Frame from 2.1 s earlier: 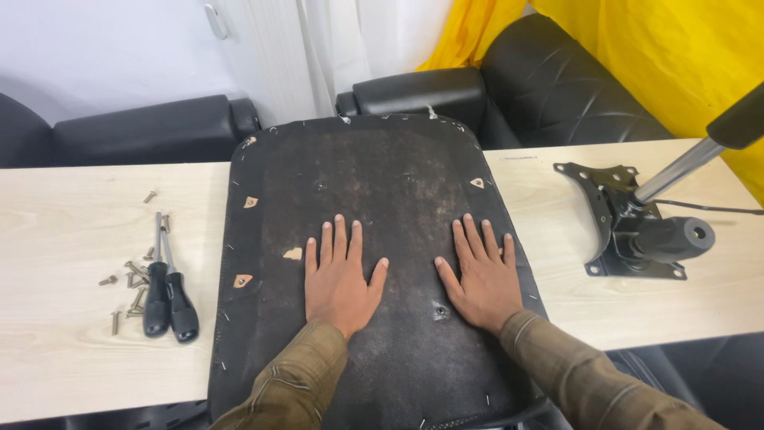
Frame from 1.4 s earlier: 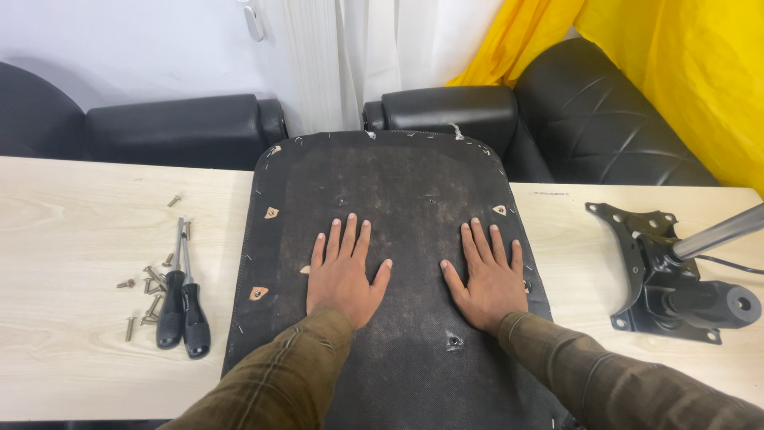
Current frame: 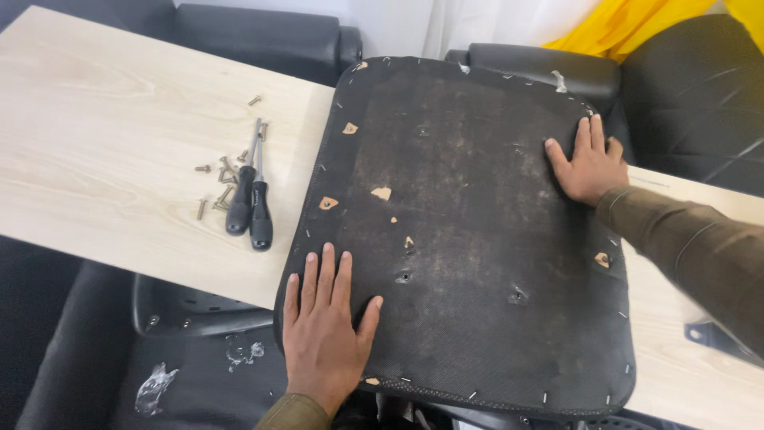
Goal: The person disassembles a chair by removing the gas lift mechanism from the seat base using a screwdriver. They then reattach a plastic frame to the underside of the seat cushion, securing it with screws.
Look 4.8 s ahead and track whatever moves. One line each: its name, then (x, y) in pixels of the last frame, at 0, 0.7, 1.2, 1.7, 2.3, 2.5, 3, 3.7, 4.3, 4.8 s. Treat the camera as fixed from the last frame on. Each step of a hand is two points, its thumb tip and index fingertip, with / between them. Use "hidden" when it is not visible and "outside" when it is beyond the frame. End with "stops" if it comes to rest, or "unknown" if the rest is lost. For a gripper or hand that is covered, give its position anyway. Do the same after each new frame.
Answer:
black chair seat cushion: (460, 236) (478, 231) (498, 226) (488, 238) (475, 237) (478, 240) (491, 248) (517, 283) stops
left hand: (377, 300)/(343, 254) (378, 317)/(282, 362) (366, 202)/(332, 180) (376, 135)/(371, 108) (384, 123)/(369, 94) (368, 152)/(339, 133) (352, 199)/(319, 216) (448, 345)/(420, 289) outside outside
right hand: (552, 146)/(587, 121) (507, 106)/(544, 83) (608, 143)/(665, 141) (652, 255)/(719, 274) (647, 309)/(721, 323) (652, 312)/(723, 321) (668, 336)/(696, 324) (608, 359)/(653, 325) outside/(673, 429) outside

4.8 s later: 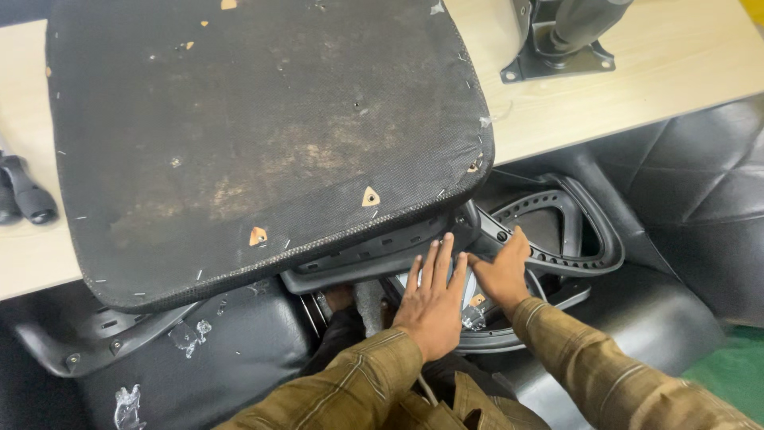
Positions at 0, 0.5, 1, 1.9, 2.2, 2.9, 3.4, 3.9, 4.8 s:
black plastic loop armrest: (549, 227) (562, 225) (566, 226) (549, 281) (516, 289) (320, 313) (352, 237) (408, 227) outside
left hand: (452, 309)/(460, 252) (452, 317)/(445, 284) (474, 306)/(468, 277) (461, 273)/(451, 259) (429, 308)/(417, 277) (200, 339)/(175, 295) (216, 309)/(192, 275) (270, 332)/(255, 298) outside
right hand: (468, 255)/(518, 226) (530, 238)/(517, 240) (560, 252)/(555, 242) (586, 348)/(573, 328) (548, 357)/(522, 330) (477, 257)/(530, 219) (473, 201)/(482, 178) (537, 164)/(536, 133) (156, 391)/(26, 293)

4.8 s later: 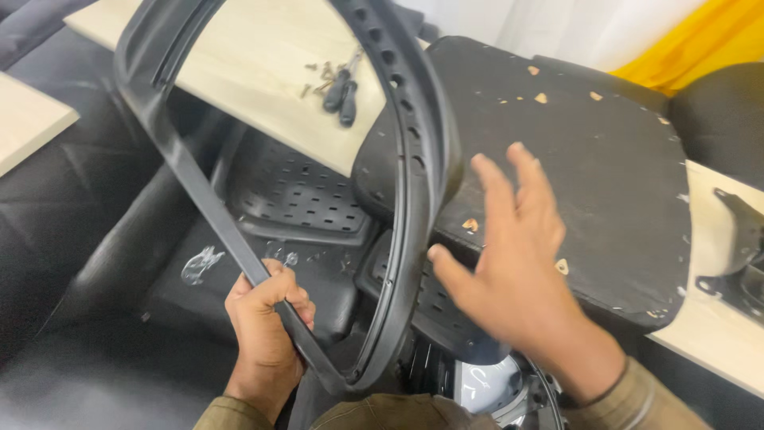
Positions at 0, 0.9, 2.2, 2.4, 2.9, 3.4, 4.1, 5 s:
black plastic loop armrest: (298, 179) (229, 290) (237, 291) stops
black plastic loop armrest: (525, 394) (525, 394) (540, 409) (548, 418) (567, 419) outside outside (617, 328)
left hand: (296, 285)/(281, 272) (215, 310)/(187, 295) (484, 364)/(483, 355) (484, 360)/(481, 354) (482, 366)/(479, 362) (493, 381)/(490, 372) outside (476, 359)/(464, 345)
right hand: (438, 254)/(481, 158) (312, 365)/(304, 360) (549, 421)/(587, 425) (556, 424)/outside (579, 422)/outside outside outside (640, 383)/(661, 366)

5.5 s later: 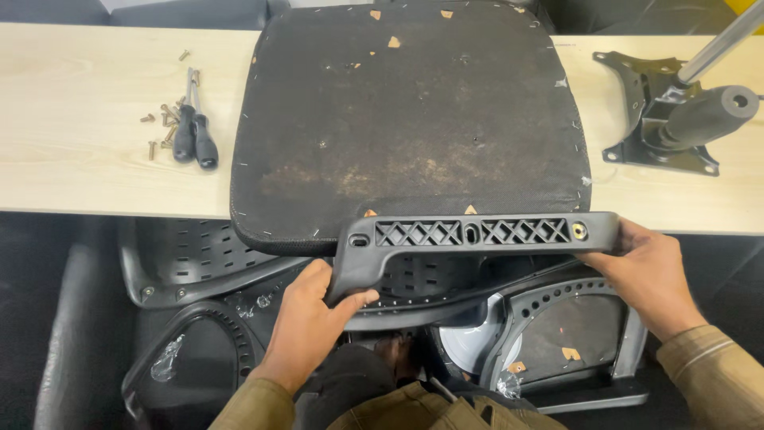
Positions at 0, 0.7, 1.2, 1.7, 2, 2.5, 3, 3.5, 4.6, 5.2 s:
black plastic loop armrest: (472, 245) (460, 232) (469, 229) (473, 231) (471, 230) (477, 224) (477, 227) (468, 233) (442, 217) (417, 212)
screwdriver with ribbed black handle: (186, 119) (186, 119) (186, 119) (186, 119) (186, 119) (186, 119) (186, 119) (186, 119) (186, 119) (170, 123)
left hand: (374, 298)/(349, 288) (364, 275)/(329, 260) (378, 266)/(342, 248) (378, 267)/(347, 247) (412, 241)/(379, 191) (424, 236)/(393, 194) (423, 237)/(392, 195) (414, 243)/(382, 199) (293, 194)/(264, 162) (186, 152)/(171, 162)
right hand: (579, 251)/(589, 222) (576, 248)/(607, 207) (585, 252)/(617, 215) (589, 254)/(620, 217) (586, 253)/(618, 214) (596, 240)/(624, 199) (586, 179)/(579, 196) (573, 193)/(563, 213) (339, 223)/(327, 187) (308, 230)/(303, 194)

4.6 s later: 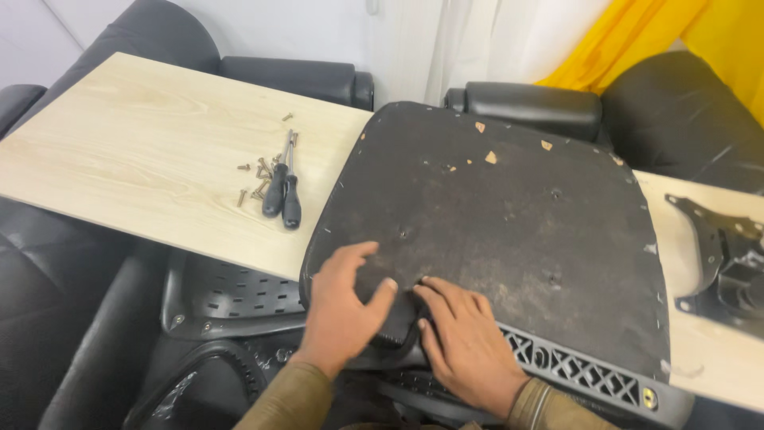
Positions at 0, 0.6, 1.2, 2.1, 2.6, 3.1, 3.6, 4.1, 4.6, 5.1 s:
black plastic loop armrest: (537, 361) (504, 341) (496, 336) (495, 335) (498, 336) (526, 352) (535, 361) (542, 373) (530, 371) (537, 374)
screwdriver with ribbed black handle: (279, 177) (278, 173) (288, 180) (289, 184) (289, 184) (291, 180) (396, 205) (462, 273) (536, 311) (542, 320)
screwdriver with smooth black handle: (291, 189) (291, 188) (325, 176) (319, 196) stops
metal screw: hidden hidden hidden hidden (271, 184) (311, 202) (364, 226) (395, 278) (387, 279) (422, 291)
left hand: (389, 286)/(371, 247) (284, 203)/(266, 205) (319, 201)/(305, 195) (275, 185)/(264, 194) (278, 192)/(275, 197) (299, 198)/(280, 204) (386, 230)/(371, 236) (435, 307)/(408, 274) (426, 315)/(399, 285) (427, 297)/(432, 287)
right hand: (424, 328)/(421, 288) (381, 317)/(384, 278) (379, 306)/(381, 278) (380, 300)/(378, 275) (379, 299)/(377, 275) (385, 307)/(382, 283) (414, 292)/(461, 233) (448, 261)/(453, 251) (513, 286)/(515, 277) (519, 296)/(519, 287)

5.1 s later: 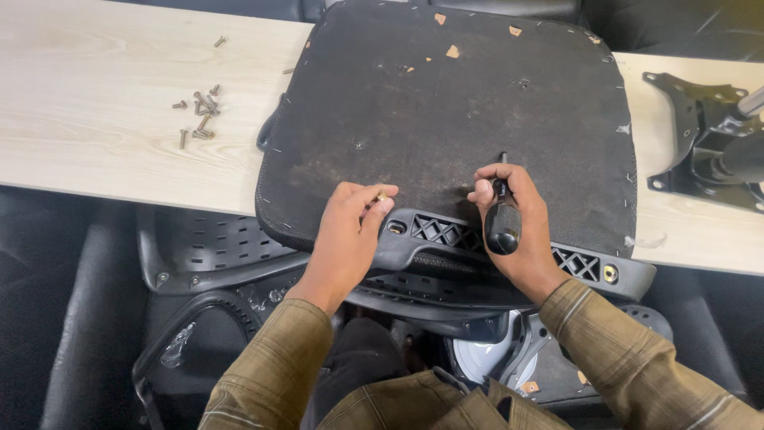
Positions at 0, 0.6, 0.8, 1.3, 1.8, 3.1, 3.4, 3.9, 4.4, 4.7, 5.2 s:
black plastic loop armrest: (501, 257) (502, 259) (501, 258) (500, 259) (501, 262) (501, 264) (507, 260) (487, 252) (486, 249) (485, 257) (491, 256)
screwdriver with ribbed black handle: (503, 205) (498, 208) (498, 208) (494, 210) (461, 242) (458, 243) (475, 220) (473, 148) (431, 150) (409, 156) (391, 156)
metal screw: (382, 197) (392, 218) (397, 224) (398, 226) (399, 228) (400, 230) (402, 226) (393, 225) (393, 219) (394, 224) (389, 226)
left hand: (387, 201)/(393, 192) (394, 219)/(394, 210) (395, 224)/(396, 219) (406, 242)/(402, 218) (404, 255)/(396, 221) (392, 230)/(401, 226) (403, 232)/(405, 219) (397, 228)/(394, 215) (396, 230)/(393, 217) stops
right hand: (478, 185)/(479, 178) (475, 189)/(476, 180) (475, 190)/(476, 180) (472, 190)/(474, 180) (428, 277)/(456, 239) (427, 266)/(454, 239) (444, 220)/(441, 200) (447, 165)/(449, 145) (408, 185)/(482, 54) (405, 164)/(403, 67) (382, 147)/(382, 88)

